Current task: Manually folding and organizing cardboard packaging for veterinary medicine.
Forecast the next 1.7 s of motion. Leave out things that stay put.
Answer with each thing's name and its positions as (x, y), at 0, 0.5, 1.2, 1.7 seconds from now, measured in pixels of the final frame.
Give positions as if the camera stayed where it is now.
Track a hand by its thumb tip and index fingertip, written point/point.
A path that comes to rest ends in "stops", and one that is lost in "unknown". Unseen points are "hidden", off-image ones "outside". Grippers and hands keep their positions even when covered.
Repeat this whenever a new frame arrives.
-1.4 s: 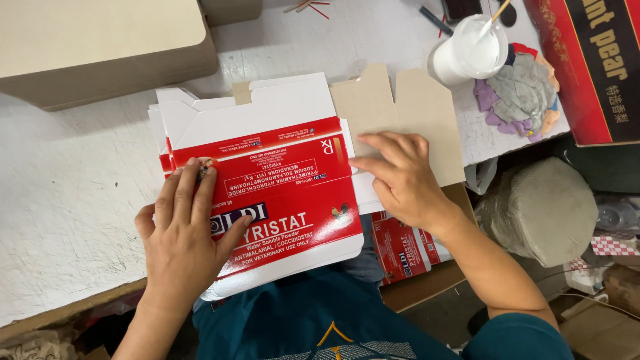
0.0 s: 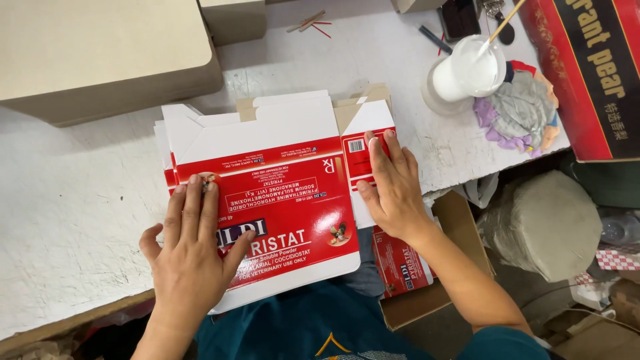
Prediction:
red and white Pyristat carton: (272, 202) (279, 201) (281, 193) (282, 216)
red and white Pyristat carton: hidden hidden outside (284, 114)
left hand: (250, 236)/(209, 190) (85, 85)/outside outside (205, 78)/(171, 20)
right hand: (359, 183)/(375, 138) (356, 181)/(373, 134) (354, 173)/(372, 122) (363, 172)/(436, 123)

